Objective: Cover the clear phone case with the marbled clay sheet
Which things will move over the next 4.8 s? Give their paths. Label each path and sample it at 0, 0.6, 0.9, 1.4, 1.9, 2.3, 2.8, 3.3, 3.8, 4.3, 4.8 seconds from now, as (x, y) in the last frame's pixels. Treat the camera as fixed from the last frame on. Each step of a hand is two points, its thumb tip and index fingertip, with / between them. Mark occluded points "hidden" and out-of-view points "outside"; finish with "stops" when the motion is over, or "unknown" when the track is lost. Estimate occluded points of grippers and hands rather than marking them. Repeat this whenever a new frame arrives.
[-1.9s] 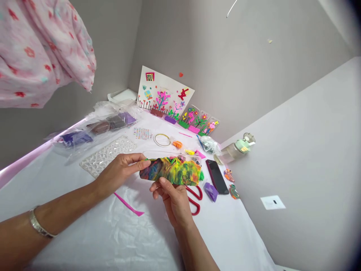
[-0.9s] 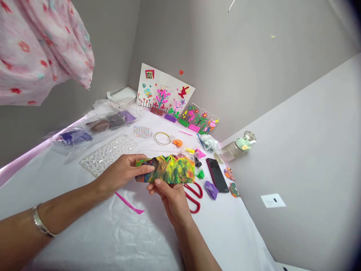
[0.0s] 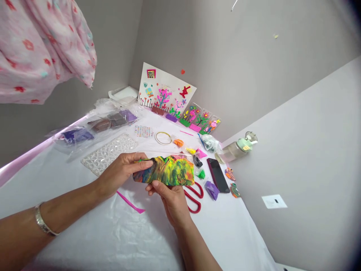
clear phone case with marbled clay sheet: (164, 170) (163, 170) (167, 168) (170, 167) (170, 168) (171, 166) (168, 168) stops
left hand: (155, 164)/(149, 176) (155, 159)/(153, 174) (157, 164)/(155, 168) (154, 158)/(149, 172) (152, 162)/(149, 165) (153, 159)/(153, 159) (153, 158)/(147, 167) (151, 154)/(144, 168) (151, 157)/(146, 163) (153, 158)/(151, 160) (154, 164)/(150, 166)
right hand: (153, 180)/(150, 184) (152, 182)/(149, 185) (157, 177)/(155, 177) (159, 176)/(158, 175) (161, 176)/(159, 176) (162, 176)/(160, 175) (159, 177)/(157, 178) stops

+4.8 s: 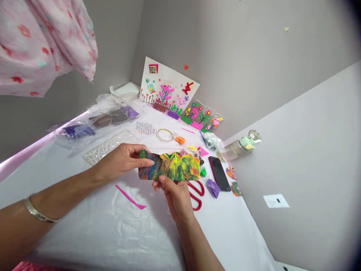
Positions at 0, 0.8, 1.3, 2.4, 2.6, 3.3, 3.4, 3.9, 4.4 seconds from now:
clear phone case with marbled clay sheet: (169, 166) (167, 166) (165, 167) (163, 169) stops
left hand: (156, 160)/(152, 162) (156, 160)/(150, 164) (158, 165)/(156, 160) (158, 161)/(151, 168) (158, 158)/(152, 169) (158, 164)/(153, 170) (159, 165)/(153, 169) (157, 159)/(151, 170) (157, 153)/(150, 163)
right hand: (159, 175)/(158, 175) (156, 177)/(154, 179) (155, 178)/(153, 180) (151, 181)/(149, 187) (152, 180)/(150, 186) (152, 179)/(150, 182) (152, 179)/(150, 183) (151, 181)/(148, 189) (151, 181)/(149, 188)

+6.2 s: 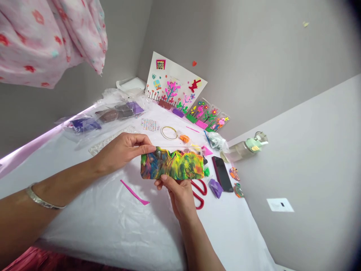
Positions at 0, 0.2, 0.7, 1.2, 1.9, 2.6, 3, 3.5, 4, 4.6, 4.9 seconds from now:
clear phone case with marbled clay sheet: (172, 163) (175, 161) (182, 157) (181, 158) (175, 160) (178, 160) (177, 161) (180, 159) stops
left hand: (159, 147)/(151, 157) (154, 133)/(157, 153) (163, 153)/(158, 155) (161, 155)/(156, 156) (164, 159)/(159, 164) (160, 149)/(154, 164) (160, 157)/(156, 166) (160, 158)/(158, 165) (162, 154)/(155, 167) (163, 163)/(158, 168) (163, 168)/(162, 169)
right hand: (161, 174)/(159, 177) (169, 171)/(167, 175) (175, 167)/(176, 174) (175, 167)/(176, 169) (170, 171)/(168, 175) (170, 170)/(168, 175) (169, 171)/(167, 175) (172, 169)/(171, 173) (173, 168)/(173, 175) (173, 168)/(173, 174) (174, 168)/(174, 172)

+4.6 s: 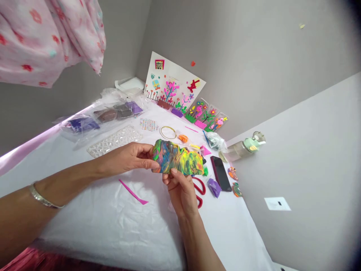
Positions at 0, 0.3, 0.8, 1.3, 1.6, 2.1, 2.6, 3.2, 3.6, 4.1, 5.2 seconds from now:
left hand: (161, 163)/(156, 168) (162, 167)/(161, 168) (159, 164)/(157, 168) (161, 163)/(159, 170) (160, 161)/(159, 171) (158, 168)/(159, 172) (159, 162)/(157, 172) (159, 155)/(156, 168) (159, 154)/(154, 166) (157, 145)/(150, 161) (151, 134)/(152, 151)
right hand: (172, 168)/(172, 174) (172, 167)/(172, 172) (172, 167)/(173, 174) (171, 168)/(172, 177) (173, 168)/(174, 180) (174, 167)/(178, 183) (173, 167)/(174, 175) (171, 168)/(170, 171) (169, 169)/(167, 170) (167, 170)/(167, 170) (166, 171)/(164, 172)

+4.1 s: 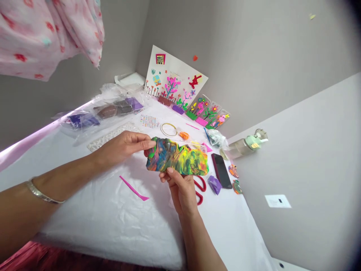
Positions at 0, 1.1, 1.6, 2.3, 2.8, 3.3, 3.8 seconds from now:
left hand: (158, 141)/(151, 157) (152, 130)/(153, 148) (157, 143)/(155, 139) (156, 137)/(155, 139) (157, 140)/(155, 141) (157, 142)/(162, 141) (156, 144)/(163, 143)

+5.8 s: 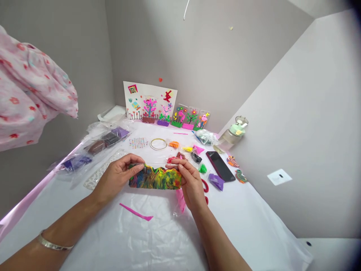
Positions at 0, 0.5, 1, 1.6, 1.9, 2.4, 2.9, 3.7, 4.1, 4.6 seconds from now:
left hand: (146, 163)/(144, 164) (141, 159)/(143, 166) (145, 165)/(147, 165) (146, 164)/(147, 165) (148, 166)/(143, 174) (151, 173)/(147, 159) (150, 171)/(149, 163) (149, 174)/(151, 160) (147, 168)/(152, 160) (147, 165)/(147, 163)

